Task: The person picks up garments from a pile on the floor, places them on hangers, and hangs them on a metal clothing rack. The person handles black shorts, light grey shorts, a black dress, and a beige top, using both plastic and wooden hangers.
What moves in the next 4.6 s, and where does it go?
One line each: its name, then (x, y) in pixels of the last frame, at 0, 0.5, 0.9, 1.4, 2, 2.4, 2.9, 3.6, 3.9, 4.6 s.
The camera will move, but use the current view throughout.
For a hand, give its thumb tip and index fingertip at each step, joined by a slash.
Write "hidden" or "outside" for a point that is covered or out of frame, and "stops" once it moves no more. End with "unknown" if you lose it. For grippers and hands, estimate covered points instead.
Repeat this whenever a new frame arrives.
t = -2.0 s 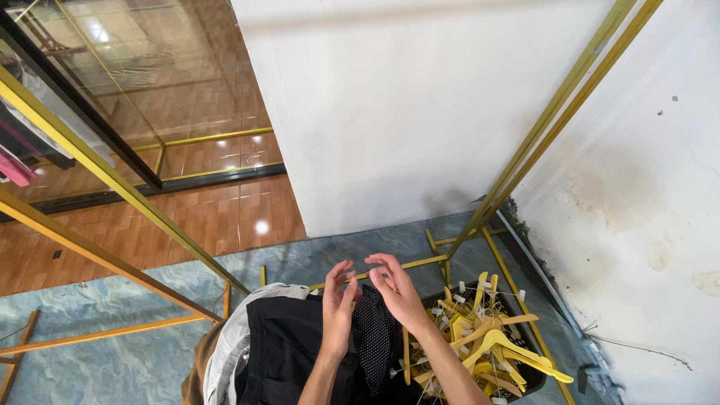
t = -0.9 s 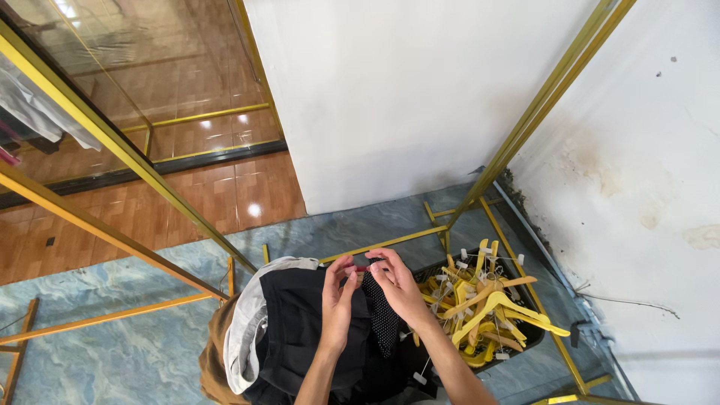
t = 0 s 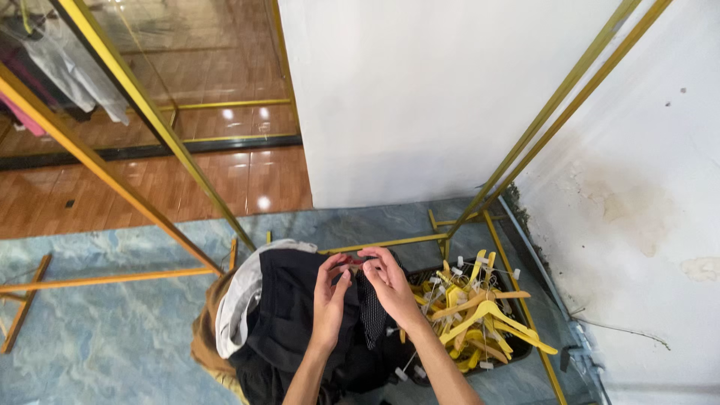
black shorts: (295, 304) (295, 304) (320, 271) (301, 278) (363, 335) (416, 349) (426, 328) (453, 300) (471, 311) (432, 321)
left hand: (348, 272)/(344, 254) (319, 299)/(313, 285) (306, 312)/(295, 297) (323, 299)/(324, 294) (353, 338)/(351, 324) (389, 334)/(411, 318) (391, 344)/(393, 330) (404, 319)/(423, 309) (443, 307)/(445, 300) (433, 360)/(438, 363)
right hand: (368, 263)/(364, 251) (344, 302)/(342, 292) (315, 292)/(319, 287) (334, 277)/(332, 283) (374, 349)/(376, 337) (464, 362)/(458, 343) (443, 331)/(456, 333) (508, 337)/(501, 328) (520, 342)/(517, 335) (478, 357)/(464, 347)

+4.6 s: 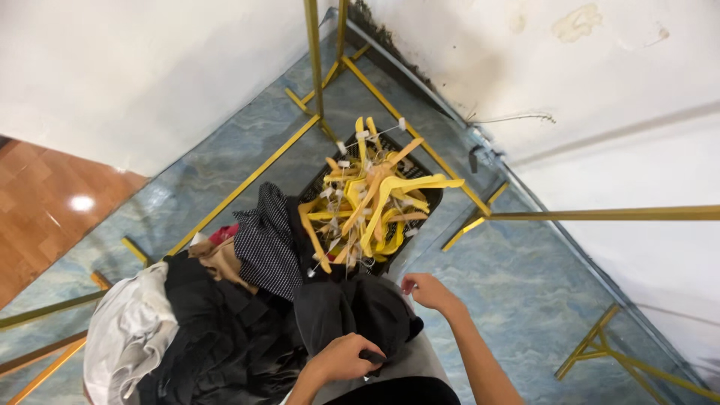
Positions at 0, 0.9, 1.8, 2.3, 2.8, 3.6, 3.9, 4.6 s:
black shorts: (358, 315) (341, 326) (325, 348) (350, 370) (399, 364) outside outside outside
wire hanger with white clips: (335, 244) (341, 246) (325, 291) (370, 302) (379, 320) (356, 390) outside outside
left hand: (374, 367)/(381, 359) (372, 363)/(374, 357) (327, 360)/(321, 350) (305, 350)/(317, 334) (359, 319)/(371, 305) (396, 392)/(391, 371) outside outside
right hand: (421, 292)/(404, 289) (337, 249)/(342, 243) (329, 275)/(327, 268) (387, 297)/(376, 284) (414, 305)/(407, 286) outside outside/(329, 395) (349, 361)/(341, 330)

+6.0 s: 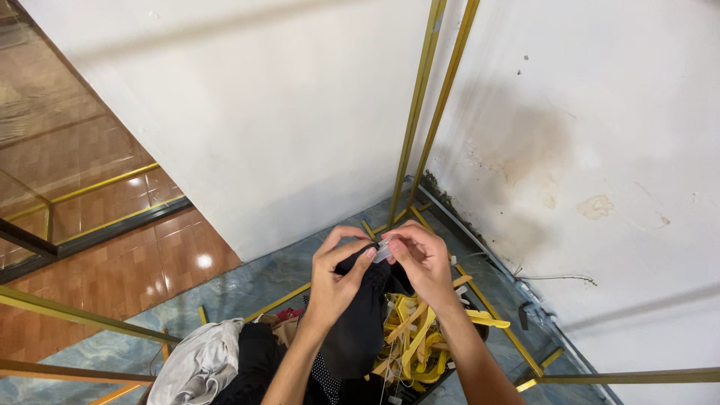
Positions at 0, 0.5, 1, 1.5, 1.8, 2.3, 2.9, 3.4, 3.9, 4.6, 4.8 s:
black shorts: (358, 321) (368, 333) (366, 346) (358, 325) (344, 316) (330, 340) (320, 307) (321, 317) (419, 333) (406, 323) (399, 326)
wire hanger with white clips: (414, 256) (403, 275) (404, 281) (396, 270) (389, 273) (376, 285) (325, 242) (329, 253) (369, 302) (316, 333) (318, 329)
left hand: (371, 249)/(375, 239) (365, 269)/(360, 249) (363, 266)/(369, 260) (343, 260)/(338, 249) (313, 259)/(310, 251) (290, 268)/(287, 258) (227, 265)/(231, 256) (247, 265)/(229, 260) (392, 281)/(396, 253) (387, 287)/(386, 267) (381, 291)/(380, 275)
right hand: (390, 243)/(381, 238) (374, 279)/(386, 242) (375, 271)/(371, 261) (382, 298)/(384, 288) (365, 285)/(360, 257) (328, 289)/(323, 274) (397, 253)/(398, 263) (400, 257)/(398, 272) (393, 293)/(409, 291) (416, 296)/(417, 281) (414, 297)/(412, 283)

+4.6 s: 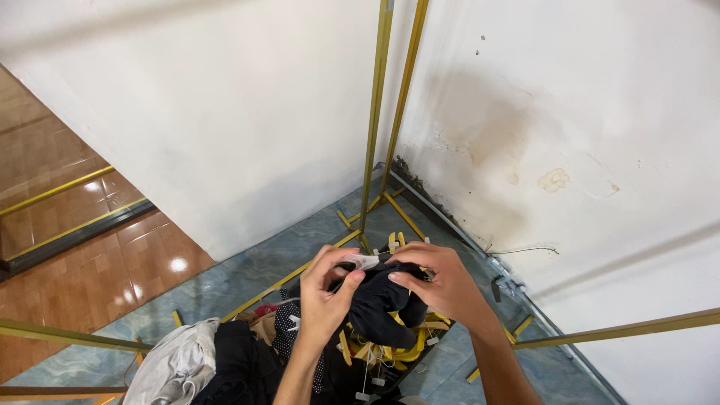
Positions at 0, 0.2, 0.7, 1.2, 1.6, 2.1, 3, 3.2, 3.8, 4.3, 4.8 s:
black shorts: (382, 304) (377, 307) (364, 341) (355, 350) (406, 301) (459, 285) (446, 165) (445, 93) (427, 15) (426, 19) (427, 30)
wire hanger with white clips: (296, 323) (293, 321) (279, 341) (277, 338) (402, 263) (504, 224) (536, 55) outside outside outside outside
left hand: (362, 272)/(360, 253) (356, 275)/(354, 260) (351, 292)/(349, 277) (357, 307)/(351, 273) (331, 276)/(317, 251) (399, 264)/(398, 273) (422, 120)/(421, 132) (428, 36)/(421, 54) outside outside (416, 38)/(411, 54)
right hand: (390, 277)/(391, 263) (388, 278)/(386, 265) (374, 292)/(372, 283) (376, 299)/(379, 288) (494, 270)/(500, 257) (554, 230)/(547, 228) (508, 144)/(499, 145) (486, 121)/(472, 126) (476, 138)/(465, 148) (451, 184)/(443, 192) (445, 46)/(458, 28)

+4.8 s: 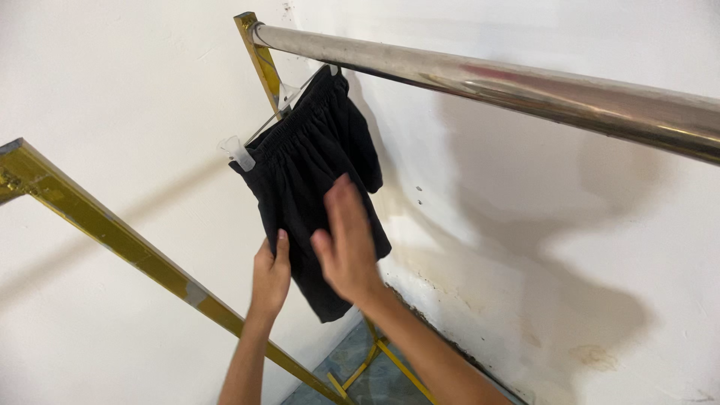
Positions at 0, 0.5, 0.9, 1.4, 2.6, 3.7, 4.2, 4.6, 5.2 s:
black shorts: (313, 186) (297, 186) (297, 186) (297, 186) (297, 186) hidden hidden hidden hidden
left hand: (282, 232)/(293, 238) (320, 201)/(301, 172) (377, 319)/(374, 297) (361, 276)/(362, 268) outside outside outside outside outside
right hand: (322, 241)/(336, 202) (342, 250)/(344, 253) (337, 210)/(346, 186) (359, 264)/(353, 258) outside outside outside outside outside

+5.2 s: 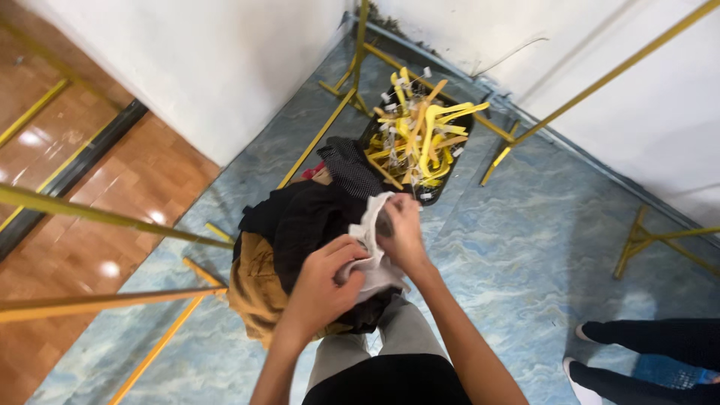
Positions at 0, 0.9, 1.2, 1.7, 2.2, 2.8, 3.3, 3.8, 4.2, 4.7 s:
light grey shorts: (374, 247) (422, 234) (431, 236) (424, 203) (425, 208) (409, 172) (374, 148) (379, 156) (377, 161) (378, 168)
wire hanger with white clips: hidden hidden hidden hidden hidden hidden (379, 141) (389, 146) (410, 159) (421, 161)
left hand: (357, 271)/(365, 257) (356, 241)/(368, 228) (374, 233)/(378, 226) (377, 205)/(380, 199) (453, 219)/(445, 214) (422, 180)/(418, 177) (404, 155)/(393, 160) (412, 169)/(401, 173) (410, 167)/(399, 175) (407, 176)/(399, 185)
right hand: (373, 233)/(380, 205) (502, 220)/(486, 217) (499, 219)/(486, 218) (500, 198)/(482, 200) (476, 198)/(467, 205) (416, 173)/(412, 174) (375, 147)/(379, 141) (378, 141)/(384, 152) (398, 154)/(394, 161) (406, 156)/(402, 162)

